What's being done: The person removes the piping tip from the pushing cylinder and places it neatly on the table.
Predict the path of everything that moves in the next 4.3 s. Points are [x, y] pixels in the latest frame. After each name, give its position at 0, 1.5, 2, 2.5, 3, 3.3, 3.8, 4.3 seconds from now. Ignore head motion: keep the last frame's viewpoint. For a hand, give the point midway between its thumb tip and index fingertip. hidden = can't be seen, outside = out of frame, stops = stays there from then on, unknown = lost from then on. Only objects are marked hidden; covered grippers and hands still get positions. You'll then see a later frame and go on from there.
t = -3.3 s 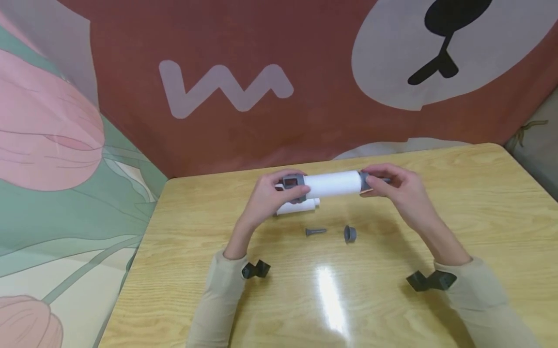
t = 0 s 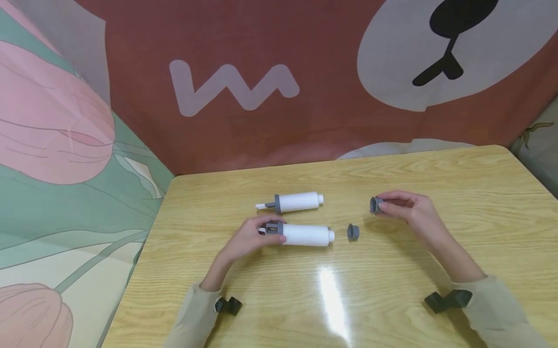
white pushing cylinder with grey plunger: [301, 235] [302, 250] stops
grey screw ring cap: [377, 205] [372, 209] [370, 211] [370, 209] [363, 204] [361, 201] [360, 199] [355, 199]
left hand: [289, 231] [291, 252] [291, 252] [291, 235] [293, 217] [303, 209] [320, 200] [333, 202]
right hand: [380, 202] [375, 207] [374, 209] [374, 207] [367, 202] [365, 199] [363, 195] [359, 195]

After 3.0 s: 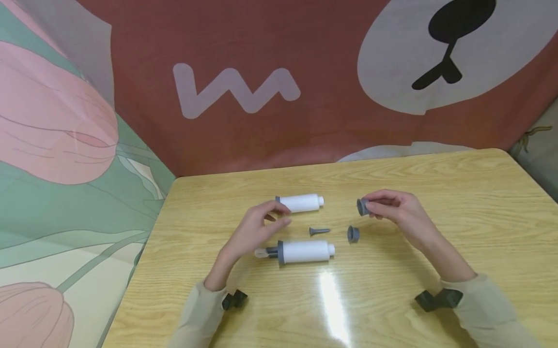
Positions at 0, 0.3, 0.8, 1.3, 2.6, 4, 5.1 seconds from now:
grey screw ring cap: [363, 206] [361, 203] [360, 200] [355, 200] [341, 207] [334, 202] [335, 203]
left hand: [293, 218] [303, 210] [321, 202] [333, 203] [343, 209] [336, 204] [336, 206]
right hand: [367, 204] [365, 200] [363, 196] [359, 197] [346, 205] [355, 200] [351, 203]

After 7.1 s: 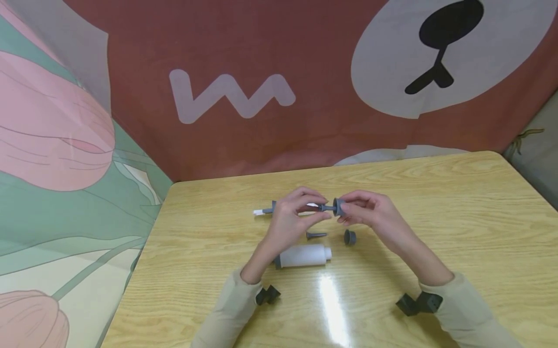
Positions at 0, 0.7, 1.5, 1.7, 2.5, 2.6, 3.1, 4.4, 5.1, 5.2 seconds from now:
grey screw ring cap: [338, 207] [343, 206] [352, 204] [356, 204] [355, 208] [354, 209] [352, 214] [349, 219] stops
grey piping tip: [328, 208] [325, 204] [321, 206] [319, 207] [312, 214] [312, 215] [313, 219] [316, 222] stops
left hand: [332, 211] [326, 207] [321, 206] [319, 208] [311, 217] [311, 219] [311, 222] [315, 218] [316, 223] [316, 224]
right hand: [342, 206] [346, 206] [355, 204] [358, 204] [359, 208] [358, 209] [355, 214] [350, 218] stops

